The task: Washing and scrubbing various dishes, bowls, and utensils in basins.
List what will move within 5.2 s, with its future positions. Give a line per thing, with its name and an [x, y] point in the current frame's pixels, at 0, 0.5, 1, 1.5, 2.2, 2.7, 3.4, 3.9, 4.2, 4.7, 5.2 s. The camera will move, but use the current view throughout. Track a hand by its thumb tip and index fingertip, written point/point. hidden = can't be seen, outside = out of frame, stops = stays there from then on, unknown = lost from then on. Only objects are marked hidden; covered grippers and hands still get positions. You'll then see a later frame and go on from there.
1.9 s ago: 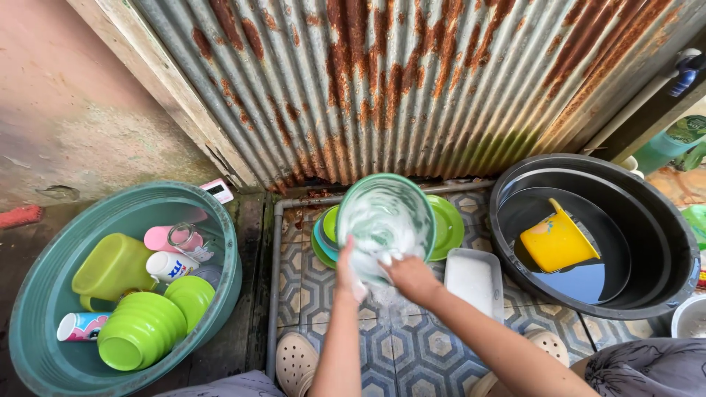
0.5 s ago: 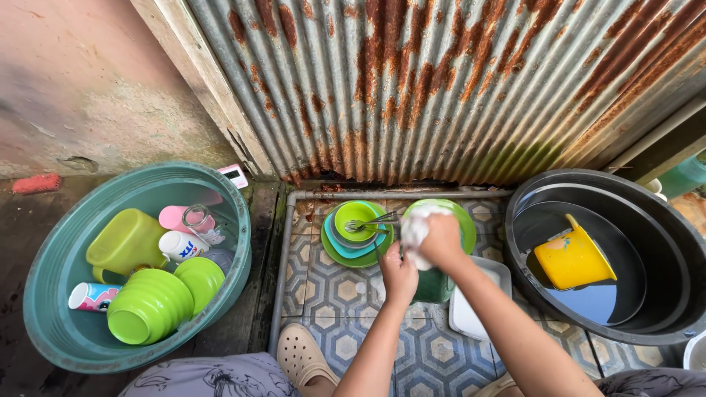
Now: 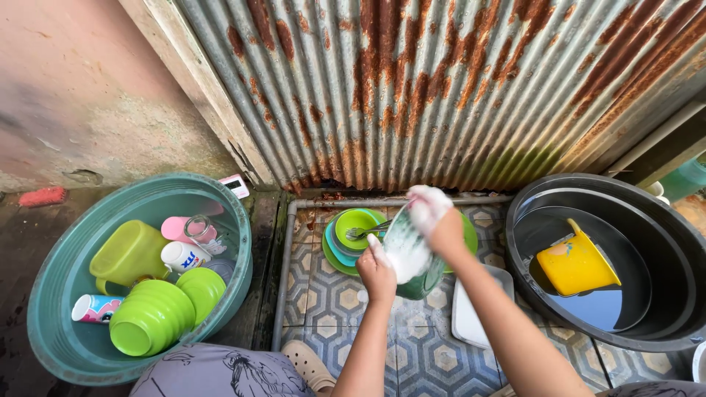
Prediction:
green plastic bowl: [413, 254] [421, 252] [410, 251] [403, 254] [408, 257] [431, 261] [414, 249] [412, 249] [405, 260] [411, 262] [404, 260]
soapy pink sponge: [425, 206] [444, 202] [438, 212] [415, 234] [426, 212] [401, 231] [450, 207] [446, 207] [415, 223] [416, 217] [418, 218]
left hand: [375, 236]/[387, 250] [379, 237]/[387, 253] [365, 235]/[377, 256] [366, 235]/[381, 252] [365, 235]/[379, 252] [369, 233]/[385, 254] [357, 238]/[372, 260] [350, 235]/[365, 255] [357, 237]/[371, 251] [373, 233]/[382, 256] [355, 239]/[370, 256]
right hand: [413, 209]/[411, 197] [427, 204]/[431, 206] [419, 212]/[416, 214] [405, 236]/[407, 227] [413, 220]/[405, 215] [382, 235]/[391, 232] [435, 203]/[427, 201] [432, 209]/[423, 203] [404, 229]/[398, 219] [399, 231]/[406, 225] [403, 225]/[405, 215]

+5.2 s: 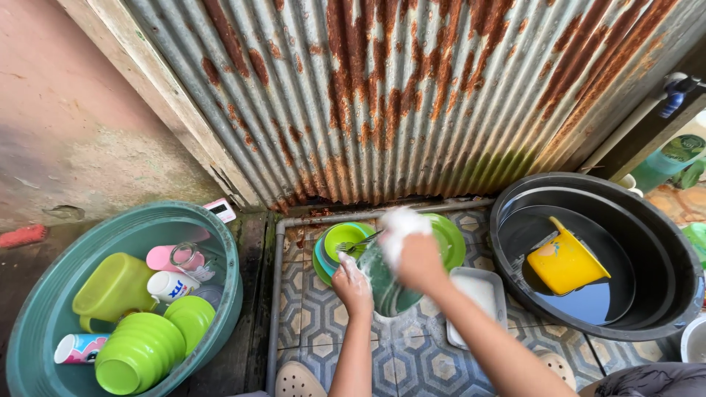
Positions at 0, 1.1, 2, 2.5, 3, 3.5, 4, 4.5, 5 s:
green plastic bowl: [392, 272] [393, 244] [383, 251] [386, 263] [379, 253] [383, 257] [373, 256] [363, 255] [362, 253]
soapy pink sponge: [400, 230] [472, 288] [390, 246] [398, 224] [413, 208] [419, 222] [405, 243] [400, 249] [389, 261]
left hand: [342, 256]/[358, 271] [343, 244]/[354, 241] [347, 250]/[358, 243] [348, 250]/[358, 245] [336, 242]/[352, 233] [336, 246]/[355, 235] [334, 250]/[351, 238] [324, 253]/[342, 240] [329, 249]/[350, 239]
right hand: [386, 239]/[388, 229] [462, 284]/[467, 288] [386, 253]/[375, 232] [382, 237]/[383, 220] [396, 219]/[399, 215] [399, 234]/[401, 218] [392, 250]/[390, 237] [387, 248]/[383, 235] [380, 261]/[379, 240]

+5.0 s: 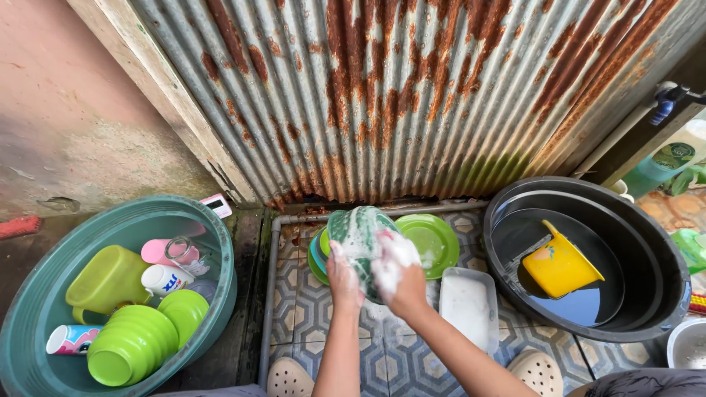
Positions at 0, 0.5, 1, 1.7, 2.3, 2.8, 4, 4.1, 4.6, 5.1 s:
green plastic bowl: [364, 247] [394, 251] [396, 248] [418, 262] [398, 278] [400, 257] [405, 268] [415, 268] [408, 268] [400, 267]
soapy pink sponge: [390, 256] [388, 249] [386, 258] [388, 236] [400, 232] [434, 211] [421, 222] [385, 250] [427, 215] [415, 217]
left hand: [331, 243]/[352, 233] [355, 245]/[383, 251] [349, 244]/[380, 251] [356, 246]/[371, 265] [345, 247]/[364, 261] [339, 246]/[358, 254] [352, 250]/[366, 268] [357, 251]/[372, 267] [349, 245]/[361, 265] [343, 249]/[361, 262]
right hand: [381, 256]/[381, 235] [381, 250]/[378, 244] [374, 271]/[369, 258] [381, 256]/[386, 248] [389, 250]/[388, 242] [418, 211]/[416, 215] [413, 233]/[411, 227] [385, 254]/[390, 246] [418, 225]/[424, 220] [403, 231]/[411, 228]

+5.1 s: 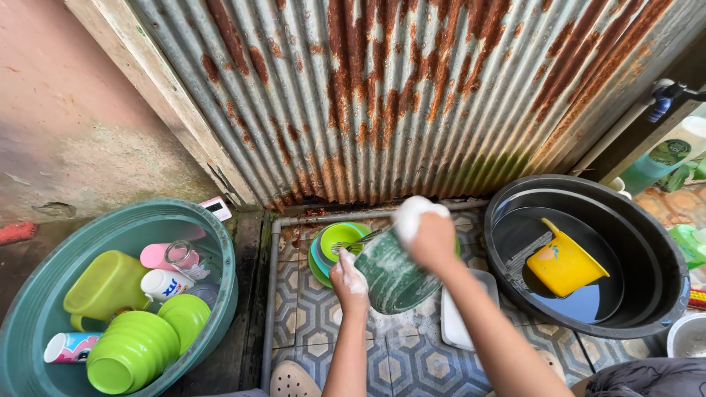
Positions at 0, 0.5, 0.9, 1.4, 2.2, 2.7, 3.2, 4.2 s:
green plastic bowl: [399, 268] [396, 272] [396, 253] [399, 264] [371, 249] [380, 255] [378, 243] [368, 241]
soapy pink sponge: [413, 218] [399, 229] [444, 205] [421, 207] [406, 235] [394, 248] [467, 275] [458, 292]
left hand: [343, 251]/[360, 263] [347, 250]/[363, 266] [331, 245]/[351, 248] [353, 244]/[362, 249] [333, 245]/[344, 236] [342, 244]/[350, 238] [335, 238]/[340, 236] [355, 234]/[351, 226]
right hand: [402, 232]/[409, 229] [392, 237]/[404, 238] [434, 208]/[430, 200] [408, 226]/[408, 218] [399, 230]/[398, 212] [392, 243]/[392, 227] [451, 274]/[455, 268] [451, 292]/[456, 281]

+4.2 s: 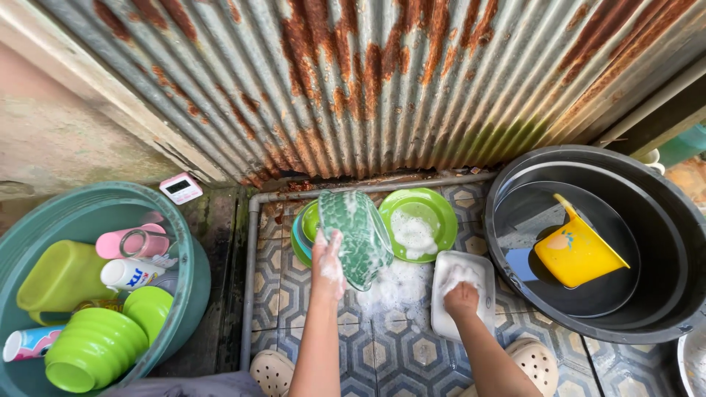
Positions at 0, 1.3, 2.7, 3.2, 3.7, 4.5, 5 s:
green plastic bowl: [355, 238] [369, 259] [382, 268] [372, 264] [364, 256] [381, 284] [388, 284]
soapy pink sponge: [459, 282] [426, 217] [390, 233] [397, 223] [355, 270] [378, 280] [418, 217]
left hand: [339, 230]/[336, 218] [294, 258]/[318, 233] [320, 251]/[341, 238] [308, 252]/[330, 234] [324, 247]/[347, 243] [350, 256]/[370, 270] [366, 276]/[365, 276]
right hand: [452, 282]/[457, 269] [427, 209]/[410, 205] [369, 245]/[373, 224] [377, 232]/[376, 203] [346, 271]/[340, 246] [363, 277]/[362, 271] [398, 205]/[399, 218]

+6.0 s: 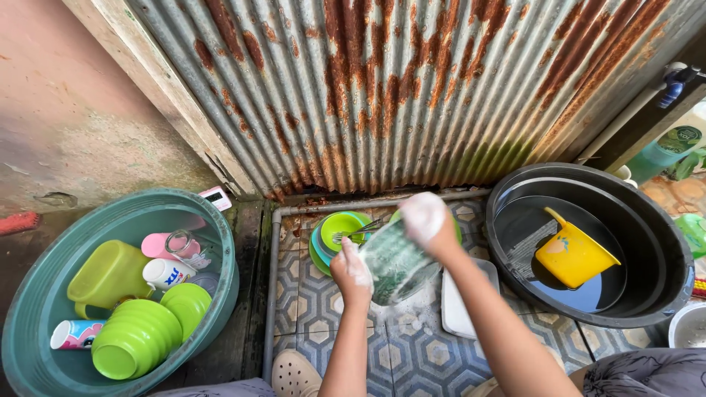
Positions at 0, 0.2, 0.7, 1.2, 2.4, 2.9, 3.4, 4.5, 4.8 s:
green plastic bowl: [399, 259] [395, 261] [406, 252] [404, 258] [413, 259] [388, 240] [379, 223] [390, 214] [402, 225]
soapy pink sponge: [420, 217] [411, 228] [440, 206] [431, 213] [402, 232] [451, 215] [403, 248] [368, 259] [371, 266]
left hand: [346, 238]/[363, 253] [352, 235]/[367, 253] [347, 240]/[364, 253] [347, 242]/[364, 254] [350, 240]/[367, 255] [328, 247]/[343, 239] [359, 245]/[362, 234] [341, 235]/[352, 225] [354, 239]/[357, 228]
right hand: [398, 211]/[400, 220] [399, 222]/[401, 220] [418, 200]/[427, 216] [408, 206]/[413, 219] [389, 227]/[399, 231] [438, 195]/[435, 210] [386, 237]/[396, 255] [370, 269]/[364, 245] [375, 276]/[364, 245]

